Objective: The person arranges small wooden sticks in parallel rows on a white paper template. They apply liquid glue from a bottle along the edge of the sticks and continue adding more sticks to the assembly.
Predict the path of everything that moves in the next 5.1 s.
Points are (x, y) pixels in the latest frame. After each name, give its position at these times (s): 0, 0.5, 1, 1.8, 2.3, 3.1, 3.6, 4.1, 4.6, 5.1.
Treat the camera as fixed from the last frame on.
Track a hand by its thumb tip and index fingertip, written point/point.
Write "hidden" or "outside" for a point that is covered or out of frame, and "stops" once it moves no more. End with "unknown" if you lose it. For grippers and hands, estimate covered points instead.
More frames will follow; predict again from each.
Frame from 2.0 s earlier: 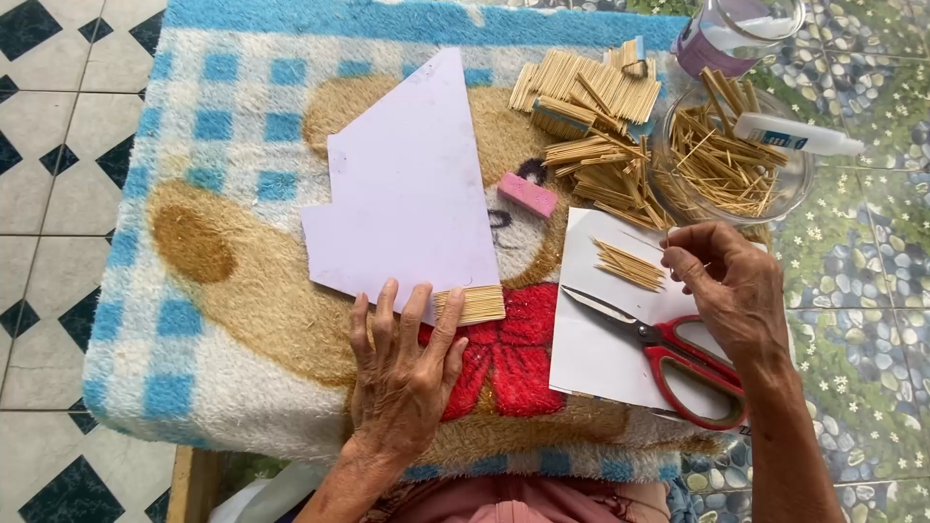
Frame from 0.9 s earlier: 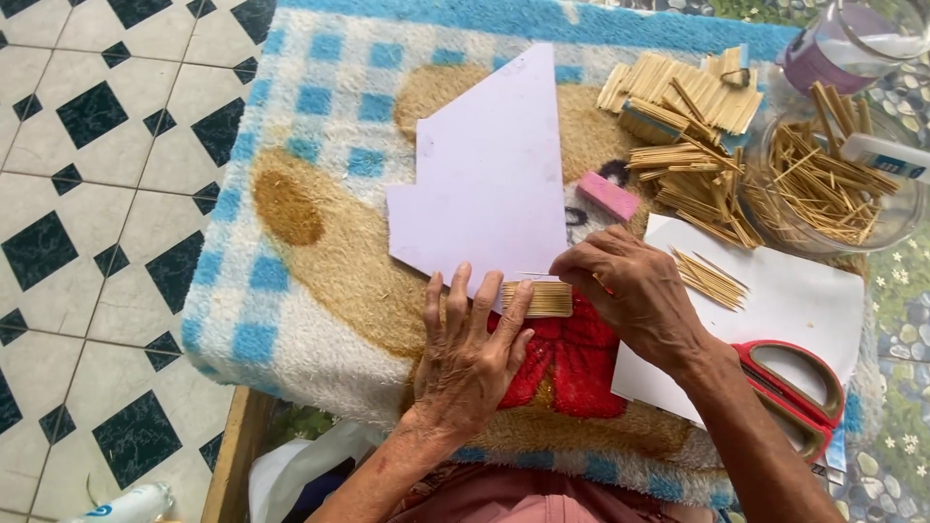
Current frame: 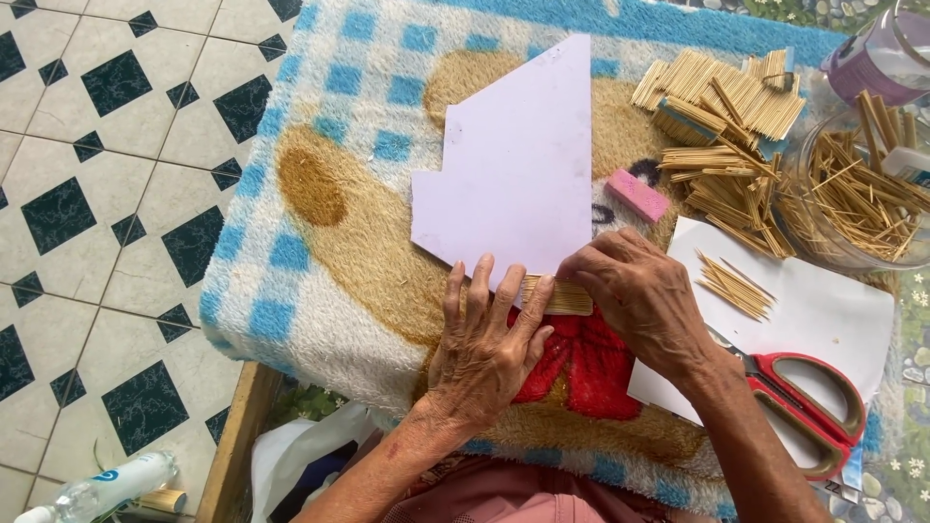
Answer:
thin wooden toothpick: hidden hidden hidden hidden hidden hidden (721, 271) (656, 266) (590, 260) (740, 270)
right hand: (579, 270)/(566, 275) (578, 270)/(564, 268) (580, 271)/(565, 273) (622, 301)/(595, 269) (580, 308)/(570, 272) (566, 328)/(578, 270) (721, 280)/(729, 283) (666, 271)/(663, 258) (617, 268)/(607, 262) (759, 279)/(754, 271)

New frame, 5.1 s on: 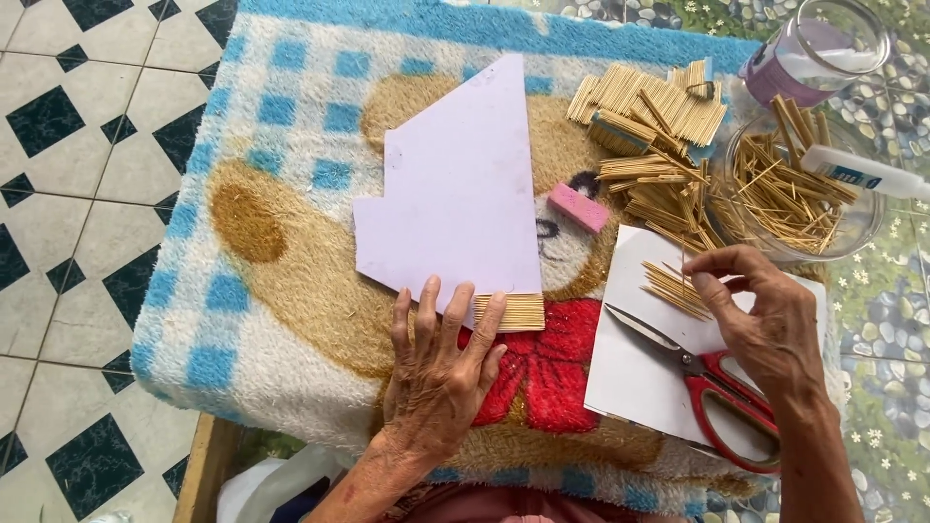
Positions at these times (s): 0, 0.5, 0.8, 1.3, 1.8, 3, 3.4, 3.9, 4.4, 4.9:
thin wooden toothpick: (680, 273) (708, 259) (561, 282) (501, 291) (500, 295) (509, 291) (510, 285) (506, 282) (500, 287) (501, 294)
right hand: (697, 281)/(692, 274) (725, 262)/(728, 253) (580, 287)/(568, 281) (526, 282)/(516, 285) (525, 283)/(513, 292) (583, 314)/(556, 286) (575, 316)/(548, 288) (540, 290)/(513, 270) (538, 302)/(508, 284) (533, 302)/(510, 291)

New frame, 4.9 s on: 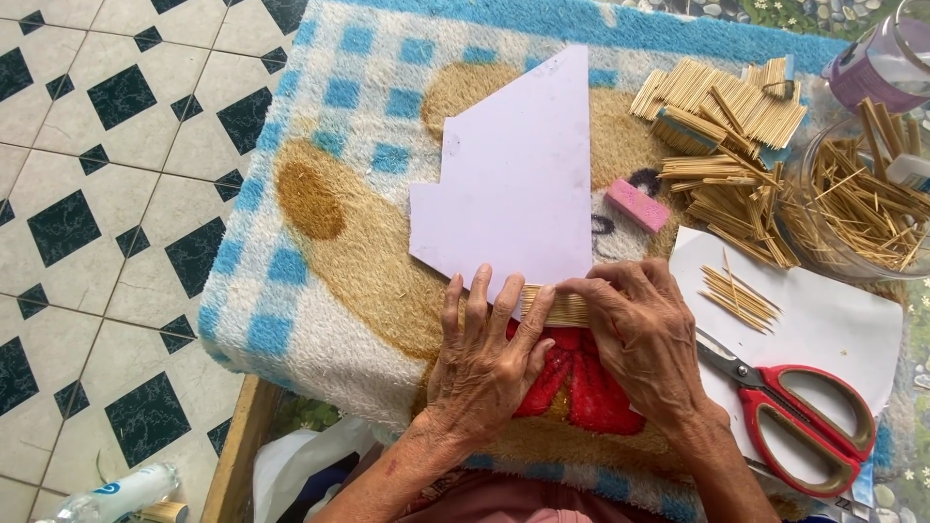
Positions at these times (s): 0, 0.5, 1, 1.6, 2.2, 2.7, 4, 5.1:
thin wooden toothpick: (729, 276) (729, 276) (729, 276) (727, 273) hidden hidden (554, 284) (552, 284)
right hand: (585, 297)/(563, 284) (620, 295)/(610, 276) (607, 324)/(588, 282) (719, 286)/(725, 290) (750, 280)/(750, 282) (737, 273)/(746, 277) (567, 281)/(557, 282) (570, 279)/(559, 269)

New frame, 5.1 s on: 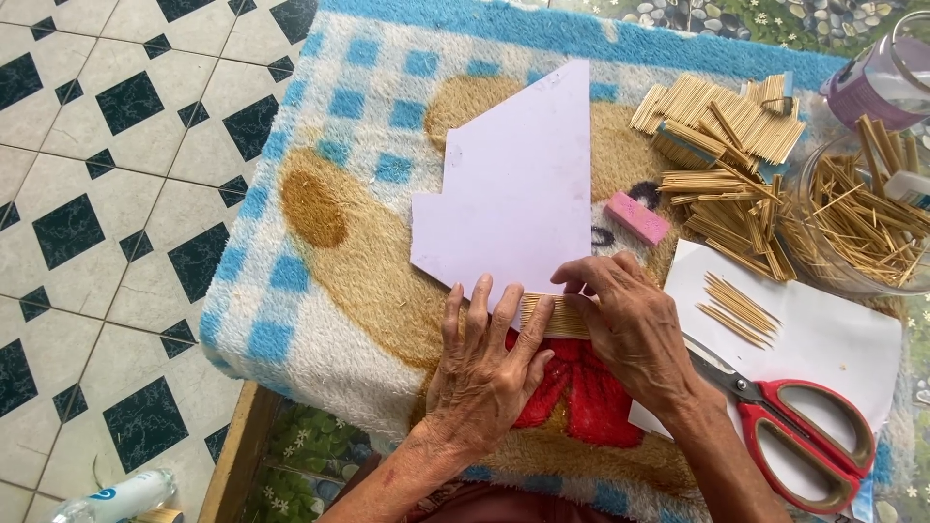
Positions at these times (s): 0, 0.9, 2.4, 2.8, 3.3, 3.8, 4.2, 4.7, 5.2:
right hand: (571, 290)/(561, 280) (580, 300)/(563, 274) (614, 310)/(600, 282) (596, 322)/(576, 292) (597, 320)/(577, 293) (575, 362)/(587, 294) (569, 369)/(583, 300) (554, 373)/(570, 294) (554, 370)/(570, 293)

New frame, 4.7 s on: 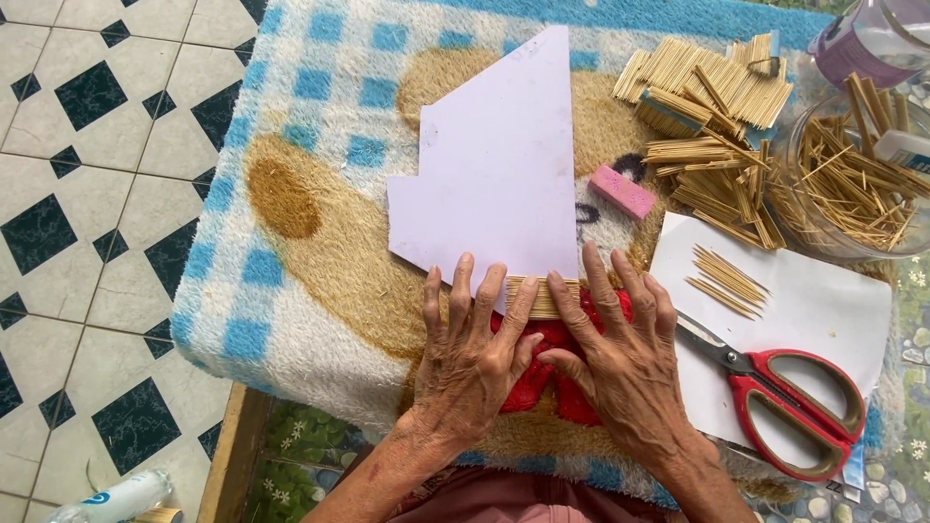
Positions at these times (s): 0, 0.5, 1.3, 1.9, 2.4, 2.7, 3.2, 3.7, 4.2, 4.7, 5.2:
thin wooden toothpick: hidden hidden hidden (727, 273) (549, 269) (530, 273) (536, 270) (541, 272) stops
right hand: (540, 356)/(554, 275) (539, 353)/(553, 274) (743, 285)/(749, 276) (751, 284)/(757, 285) (567, 267)/(562, 267) (559, 266)/(546, 268) (548, 266)/(540, 253) (573, 280)/(551, 239) (567, 285)/(551, 240) (625, 300)/(600, 271) (615, 295)/(602, 264)

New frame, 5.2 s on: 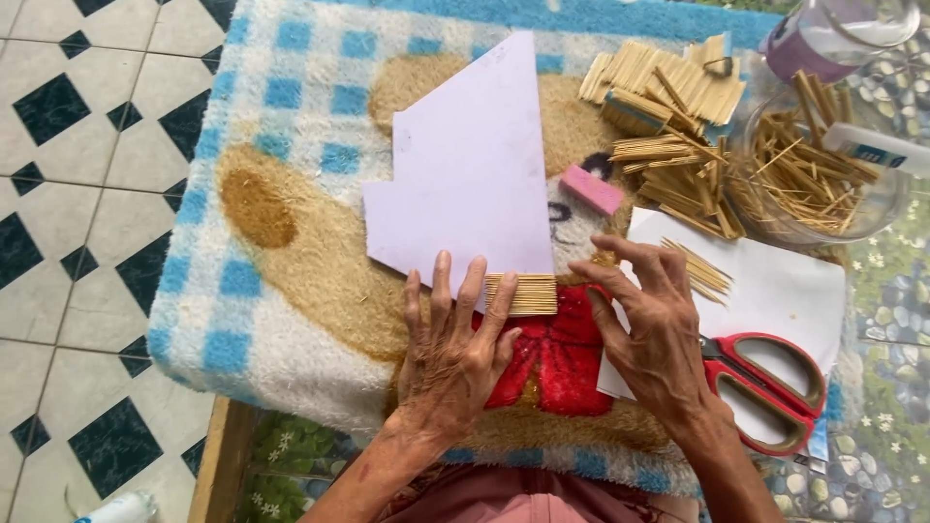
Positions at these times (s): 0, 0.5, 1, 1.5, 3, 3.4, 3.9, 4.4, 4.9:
white glue bottle with blue label: (882, 148) (882, 148) (882, 148) (894, 134) (565, 206) (558, 205) (555, 208) (548, 211) (533, 223)
right hand: (590, 289)/(576, 260) (640, 261)/(651, 241) outside (888, 142)/(895, 113) (549, 226)/(567, 184) (542, 216)/(569, 187) (544, 209)/(566, 186) (541, 212)/(563, 187) (516, 242)/(539, 199)

